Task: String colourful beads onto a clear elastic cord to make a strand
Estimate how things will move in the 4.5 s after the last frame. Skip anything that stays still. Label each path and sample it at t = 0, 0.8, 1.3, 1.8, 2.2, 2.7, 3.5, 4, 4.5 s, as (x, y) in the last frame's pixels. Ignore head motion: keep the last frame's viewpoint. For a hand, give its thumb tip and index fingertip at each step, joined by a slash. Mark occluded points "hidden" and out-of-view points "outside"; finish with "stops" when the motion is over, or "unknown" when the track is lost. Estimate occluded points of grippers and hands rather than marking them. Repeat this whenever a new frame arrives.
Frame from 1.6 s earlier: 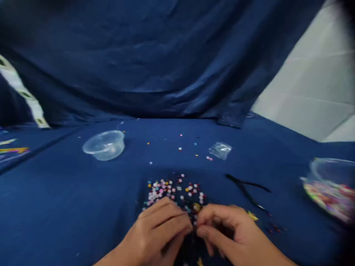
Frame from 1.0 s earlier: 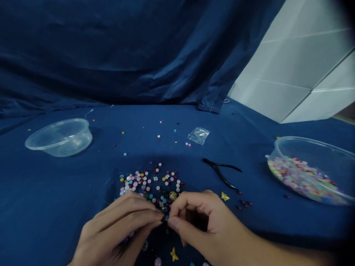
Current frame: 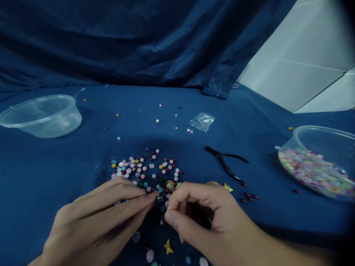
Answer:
colourful bead strand on clear elastic cord: (166, 251) (168, 256) (169, 260) (169, 263) (170, 265) outside outside stops
left hand: (144, 202)/(156, 201) (141, 208)/(149, 199) unknown
right hand: (165, 215)/(171, 225) (164, 219)/(171, 233) (163, 224)/(170, 238) (163, 223)/(165, 238) (162, 223)/(162, 238) (161, 224)/(163, 241) (157, 224)/(156, 225) (159, 221)/(160, 236) (161, 216)/(163, 228)

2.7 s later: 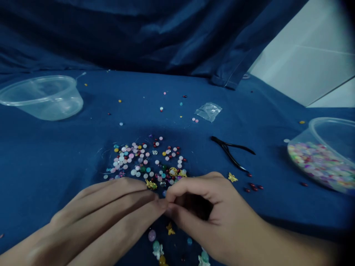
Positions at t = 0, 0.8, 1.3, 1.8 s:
left hand: outside/(155, 204) (139, 235)/(163, 211) unknown
right hand: (165, 207)/(167, 222) (161, 207)/(160, 207) (163, 204)/(164, 218) (166, 198)/(167, 211)

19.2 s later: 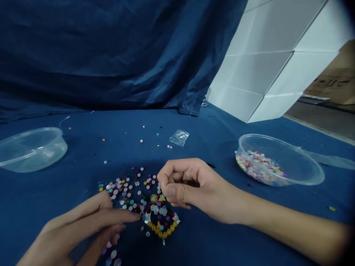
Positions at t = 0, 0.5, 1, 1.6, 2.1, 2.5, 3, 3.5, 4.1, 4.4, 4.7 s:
colourful bead strand on clear elastic cord: (161, 220) (162, 224) (162, 225) (164, 222) (165, 216) (165, 219) (162, 219) (163, 219) (162, 220) (159, 218) (156, 215)
right hand: (156, 193)/(165, 195) (149, 214)/(161, 208) (148, 210)/(161, 208) (154, 193)/(164, 194) (156, 192)/(163, 193) (154, 190)/(163, 193) (153, 192)/(162, 194) (154, 192)/(162, 194) (154, 191)/(162, 194) (157, 185)/(163, 188) (166, 169)/(170, 177)

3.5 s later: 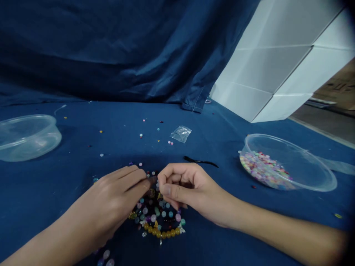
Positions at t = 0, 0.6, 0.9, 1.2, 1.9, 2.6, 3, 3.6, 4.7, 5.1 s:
colourful bead strand on clear elastic cord: (163, 223) (162, 224) (159, 222) (155, 218) (153, 214) (153, 214) (151, 213) (151, 214) (149, 216) (149, 216)
left hand: (138, 191)/(150, 200) (138, 182)/(145, 195) (153, 175)/(149, 194) (150, 168)/(147, 189) (147, 172)/(150, 188) (154, 172)/(152, 191) (156, 176)/(143, 153) (156, 170)/(149, 169) (157, 188)/(169, 196) (157, 183)/(165, 192)
right hand: (155, 192)/(163, 193) (153, 191)/(162, 194) (158, 184)/(164, 187) (169, 167)/(173, 175) (171, 167)/(177, 177) (169, 172)/(174, 181) (169, 173)/(174, 181) (167, 174)/(171, 183) (165, 175)/(170, 183) (164, 175)/(169, 185)

